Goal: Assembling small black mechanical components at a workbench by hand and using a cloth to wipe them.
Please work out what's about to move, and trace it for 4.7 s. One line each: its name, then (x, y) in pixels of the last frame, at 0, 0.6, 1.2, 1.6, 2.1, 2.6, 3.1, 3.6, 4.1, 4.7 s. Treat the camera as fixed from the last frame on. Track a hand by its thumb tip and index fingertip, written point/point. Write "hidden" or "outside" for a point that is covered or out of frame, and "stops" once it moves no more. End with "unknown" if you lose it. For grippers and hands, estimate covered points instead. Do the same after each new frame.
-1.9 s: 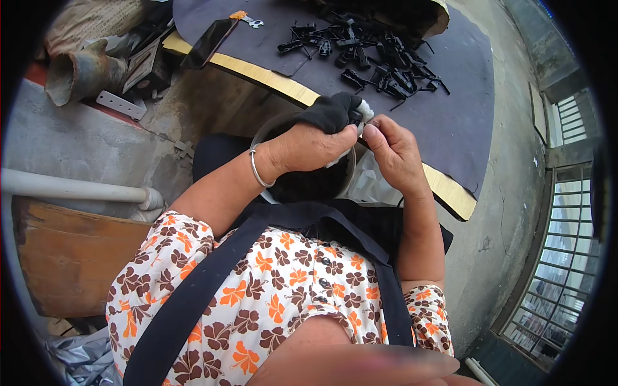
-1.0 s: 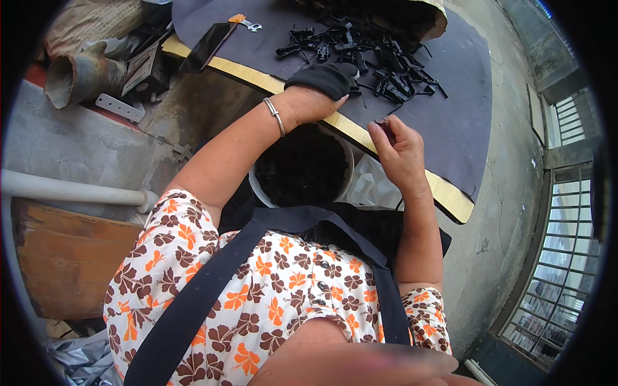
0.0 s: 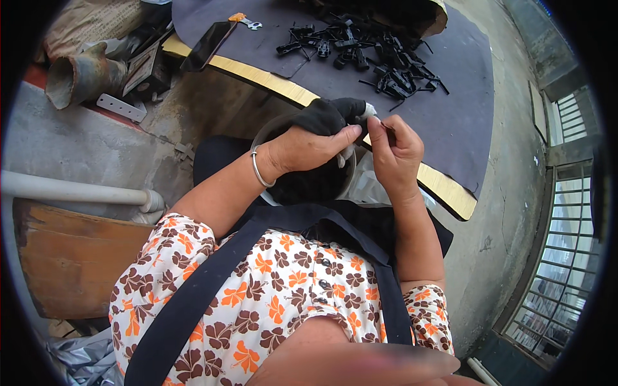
small metal trimming blade: (382, 124) (379, 128) (375, 131) (381, 129) (392, 122) (401, 116) (380, 124) (395, 120) hidden hidden
black plastic part: (361, 120) (363, 117) (342, 97) (360, 128) hidden hidden hidden hidden hidden hidden
black plastic part: hidden hidden (394, 88) (394, 88) (394, 88) (393, 100) (375, 101) (375, 117) (367, 121) (355, 120)
left hand: (361, 127)/(365, 117) (355, 131)/(358, 119) (348, 112)/(351, 97) (359, 138)/(367, 129) (355, 136)/(354, 135) (350, 122)/(343, 112) (366, 101)/(374, 100) (374, 127)/(384, 115) (362, 130)/(368, 116) (350, 132)/(357, 121)
right hand: (367, 121)/(374, 132) (363, 125)/(357, 145) (365, 134)/(365, 130) (366, 128)/(375, 132) (355, 125)/(355, 138) (395, 114)/(403, 110) (373, 128)/(380, 118) (383, 115)/(387, 124) (371, 120)/(359, 132) (362, 116)/(353, 138)

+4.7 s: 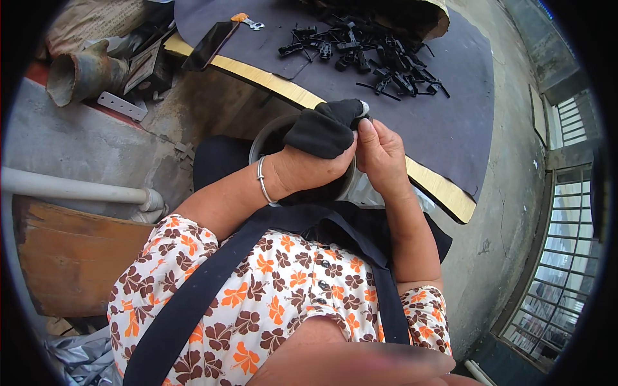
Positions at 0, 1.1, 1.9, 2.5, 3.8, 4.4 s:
small metal trimming blade: hidden (367, 130) (378, 124) (385, 120) hidden (376, 126)
black plastic part: (357, 123) (355, 121) (340, 117) hidden hidden hidden
black plastic part: (382, 84) (382, 84) (382, 84) (382, 84) (366, 112) (343, 104)
left hand: (352, 135)/(359, 124) (352, 132)/(362, 114) (341, 135)/(345, 131) (321, 134)/(324, 129) (358, 128)/(359, 108) (343, 104)/(354, 95)
right hand: (364, 119)/(355, 141) (359, 136)/(362, 140) (344, 121)/(339, 137) (385, 118)/(388, 116) (364, 117)/(359, 128) (367, 128)/(368, 124)

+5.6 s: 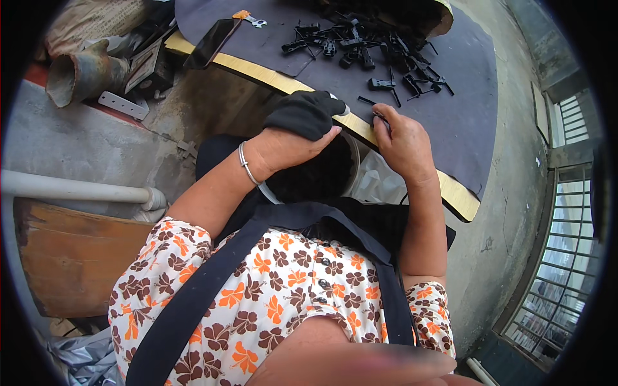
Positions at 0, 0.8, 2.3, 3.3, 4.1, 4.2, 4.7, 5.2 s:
small metal trimming blade: hidden hidden hidden (366, 124) (396, 105) (392, 107) (369, 124) (374, 117)
black plastic part: (380, 117) (374, 134) (359, 119) (357, 117) hidden hidden hidden hidden
black plastic part: (381, 84) (381, 84) (381, 84) (381, 84) (381, 84) (381, 84) (363, 97) (363, 113)
left hand: (335, 126)/(331, 116) (348, 112)/(353, 91) (362, 132)/(357, 123) (353, 123)/(363, 114) (333, 138)/(332, 129) (336, 127)/(336, 115) (363, 104)/(361, 88) (361, 123)/(365, 109)
right hand: (381, 122)/(379, 106) (387, 134)/(380, 123) (362, 119)/(363, 133) (363, 126)/(366, 136) (385, 101)/(395, 111) (400, 100)/(410, 105) (357, 130)/(363, 135) (376, 115)/(379, 130)

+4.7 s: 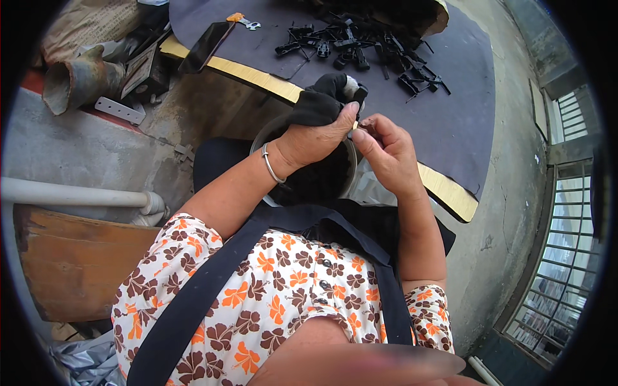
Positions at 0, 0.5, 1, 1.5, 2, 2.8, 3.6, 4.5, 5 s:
small metal trimming blade: (364, 125) (369, 119) (369, 121) (369, 123) (369, 125) hidden hidden (365, 115) (380, 120)
black plastic part: (358, 98) (358, 115) (351, 116) (354, 113) (356, 127) (339, 118) hidden hidden hidden
black plastic part: hidden hidden hidden hidden hidden hidden hidden (351, 99) (352, 124)
left hand: (358, 106)/(356, 89) (356, 124)/(360, 111) (349, 124)/(350, 113) (354, 125)/(353, 115) (354, 134)/(365, 119) (340, 135)/(344, 131) (356, 69)/(360, 65) (358, 110)/(350, 101) (358, 137)/(359, 121)
right hand: (352, 132)/(359, 137) (371, 116)/(375, 131) (356, 114)/(346, 131) (360, 115)/(351, 134) (364, 130)/(367, 125) (342, 122)/(339, 138) (409, 110)/(413, 107) (354, 118)/(357, 134) (362, 114)/(374, 123)

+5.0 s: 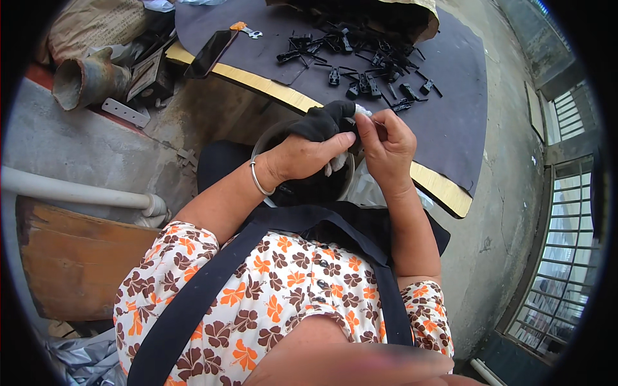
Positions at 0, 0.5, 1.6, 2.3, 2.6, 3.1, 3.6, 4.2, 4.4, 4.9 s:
small metal trimming blade: (375, 122) hidden hidden (367, 133) (366, 134) hidden hidden hidden (377, 125) (372, 125)
black plastic part: (349, 125) (350, 114) hidden (331, 100) (337, 107) (346, 121) hidden hidden hidden hidden
black plastic part: (408, 92) (408, 92) (408, 92) (408, 92) (408, 92) (408, 92) (408, 92) (367, 113) (367, 116) (357, 121)
black plastic part: (401, 106) (401, 106) (401, 106) (401, 106) (401, 106) (401, 106) (401, 106) (382, 114) stops
left hand: (354, 138)/(355, 123) (346, 126)/(353, 107) (345, 127)/(346, 121) (333, 110)/(337, 93) (338, 118)/(346, 97) (345, 129)/(355, 116) (340, 146)/(338, 137) (360, 120)/(361, 105) (362, 119)/(363, 108) (357, 128)/(358, 119)
right hand: (358, 117)/(369, 125) (355, 119)/(359, 132) (352, 113)/(341, 129) (357, 134)/(355, 125) (356, 134)/(356, 129) (353, 127)/(356, 142) (350, 132)/(356, 145) (369, 138)/(371, 136) (370, 124)/(378, 126) (362, 124)/(364, 136)

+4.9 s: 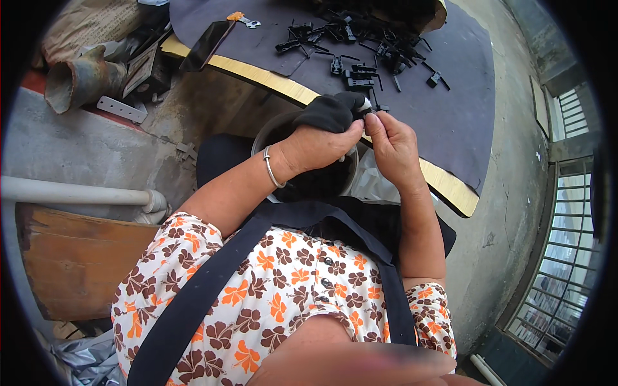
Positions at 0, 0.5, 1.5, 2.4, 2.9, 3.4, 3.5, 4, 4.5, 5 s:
small metal trimming blade: (376, 119) (370, 118) hidden (397, 130) (371, 138) (370, 136) (370, 136) (370, 135) (367, 125) (381, 105)
black plastic part: (382, 109) (382, 109) (382, 109) (382, 109) (369, 121) (365, 124) (363, 123) (344, 101) (357, 122) hidden
left hand: (361, 122)/(362, 112) (358, 119)/(355, 111) (354, 131)/(364, 114) (338, 121)/(340, 110) (362, 125)/(363, 111) (360, 131)/(362, 118) (355, 133)/(359, 123) (344, 108)/(347, 97) (354, 129)/(364, 118) (333, 135)/(335, 115)
right hand: (366, 117)/(368, 130) (367, 119)/(362, 120) (359, 128)/(361, 151) (393, 133)/(397, 127) (358, 136)/(371, 136) (368, 127)/(370, 140) (363, 127)/(364, 140) (363, 139)/(364, 135) (362, 131)/(366, 140) (374, 104)/(388, 108)

